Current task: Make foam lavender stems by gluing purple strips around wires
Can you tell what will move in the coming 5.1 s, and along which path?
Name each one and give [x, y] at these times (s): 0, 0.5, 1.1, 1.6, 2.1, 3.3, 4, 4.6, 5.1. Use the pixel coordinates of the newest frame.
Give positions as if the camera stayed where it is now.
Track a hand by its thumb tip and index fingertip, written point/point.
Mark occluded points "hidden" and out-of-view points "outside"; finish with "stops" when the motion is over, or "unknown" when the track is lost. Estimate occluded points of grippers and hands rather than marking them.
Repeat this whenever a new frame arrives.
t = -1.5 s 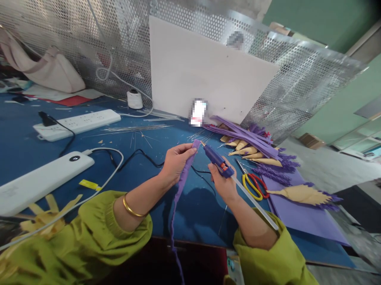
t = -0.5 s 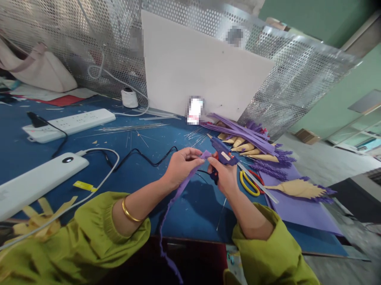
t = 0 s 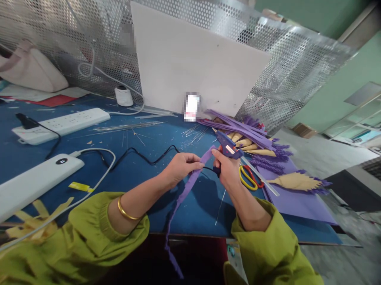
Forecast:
purple foam strip: [177, 204] [193, 202] [187, 177] [193, 189] [170, 194] [166, 201] [165, 202] [165, 202] [202, 194]
blue hot glue gun: [228, 146] [240, 145] [252, 145] [250, 144] [234, 143] [231, 144] [229, 144] [233, 143] [233, 142]
left hand: [206, 166]/[203, 167] [204, 185]/[204, 184] [207, 168]/[205, 173] [208, 194]/[208, 195] [201, 156]/[199, 159] [198, 153]/[200, 152] [192, 146]/[193, 152] [202, 163]/[202, 162] [205, 201]/[200, 208]
right hand: [213, 149]/[218, 151] [225, 143]/[230, 146] [237, 140]/[243, 144] [237, 138]/[242, 143] [222, 143]/[226, 146] [218, 146]/[223, 147] [216, 146]/[221, 148] [220, 145]/[225, 146] [220, 145]/[224, 146]

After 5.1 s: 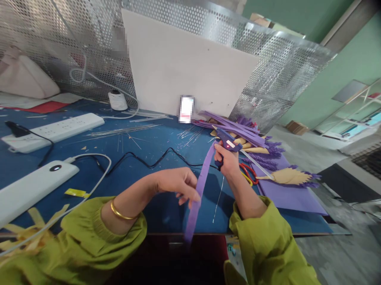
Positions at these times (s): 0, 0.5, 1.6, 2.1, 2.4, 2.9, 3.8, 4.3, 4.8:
purple foam strip: [198, 193] [191, 207] [185, 199] [185, 201] [185, 201] [184, 199] [183, 198] stops
blue hot glue gun: [227, 142] [211, 150] [202, 156] [202, 156] [202, 156] [202, 155] [200, 156] stops
left hand: [201, 199]/[196, 206] [199, 159]/[197, 164] [185, 144]/[187, 144] [186, 146]/[188, 144] [186, 146]/[188, 143] [186, 146]/[188, 144] [184, 143]/[185, 142] [182, 141]/[184, 140] [180, 140]/[182, 138]
right hand: [214, 145]/[218, 146] [198, 155]/[204, 156] [196, 161]/[201, 163] [196, 160]/[202, 164] [196, 160]/[202, 164] [195, 159]/[203, 164] [194, 161]/[202, 166] stops

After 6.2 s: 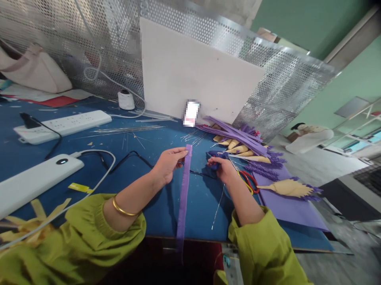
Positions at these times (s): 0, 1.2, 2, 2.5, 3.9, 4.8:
purple foam strip: [183, 201] [184, 207] [183, 206] [186, 204] [185, 208] [182, 209]
blue hot glue gun: [217, 157] [209, 153] stops
thin metal stem wire: [218, 206] [236, 212] [249, 178] [243, 170] [223, 167] [225, 167]
left hand: [190, 152]/[190, 150] [195, 155]/[195, 154] [197, 156]/[195, 154] [198, 157]/[197, 156] [197, 158]/[197, 164] [197, 160]/[197, 163]
right hand: [211, 157]/[213, 156] [226, 175]/[227, 175] [218, 147]/[212, 146] [212, 155]/[206, 155] [206, 162]/[198, 159] [202, 163]/[196, 161]

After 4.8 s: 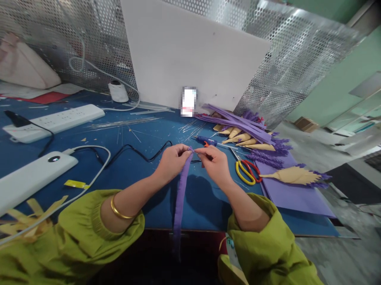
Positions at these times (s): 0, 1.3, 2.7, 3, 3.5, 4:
thin metal stem wire: [217, 158] hidden [229, 170] hidden hidden hidden

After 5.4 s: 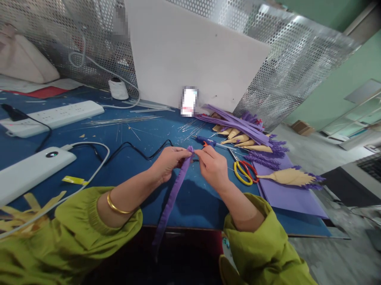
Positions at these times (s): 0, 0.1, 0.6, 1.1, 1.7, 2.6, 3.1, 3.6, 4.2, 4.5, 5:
blue hot glue gun: [207, 142] [207, 142] [207, 142] [207, 142] [207, 142] [207, 142] [207, 142] [207, 142] [206, 144] [224, 119] [222, 124]
thin metal stem wire: hidden hidden [227, 166] hidden hidden hidden hidden [206, 178] [207, 180] [206, 176] [207, 175]
left hand: [194, 154]/[193, 157] [193, 153]/[193, 157] [194, 150]/[190, 159] [191, 148]/[191, 155] [192, 148]/[188, 157] [191, 148]/[189, 151] [191, 144]/[189, 152] [191, 145]/[189, 151] [192, 147]/[189, 151] [186, 141]/[185, 148] [186, 140]/[184, 147]
right hand: [200, 155]/[192, 153] [200, 155]/[192, 153] [195, 158]/[190, 155] [197, 156]/[194, 150] [192, 159]/[191, 153] [190, 158]/[190, 151] [191, 158]/[192, 150] [209, 146]/[211, 149] [207, 147]/[210, 151] [218, 138]/[223, 132] [216, 138]/[214, 137]

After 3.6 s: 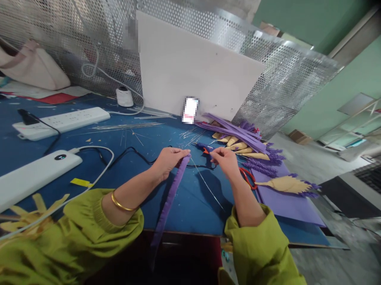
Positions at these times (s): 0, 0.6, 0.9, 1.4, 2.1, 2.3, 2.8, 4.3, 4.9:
blue hot glue gun: [206, 150] [207, 150] [224, 128] [222, 132] [203, 153] [201, 155] [200, 155] [198, 159] [196, 161]
thin metal stem wire: [207, 184] [207, 185] [207, 181] [207, 181] [201, 168] [199, 167] [200, 168] [200, 169] [201, 171]
left hand: [193, 151]/[191, 157] [193, 153]/[190, 157] [188, 148]/[186, 153] [188, 147]/[185, 153] [181, 142]/[180, 148] stops
right hand: [209, 153]/[211, 155] [208, 153]/[210, 157] [218, 145]/[223, 140] [216, 145]/[214, 144] [201, 159]/[200, 162] [198, 161]/[199, 164] [197, 161]/[198, 163] [195, 165]/[196, 165] [193, 168]/[197, 168]

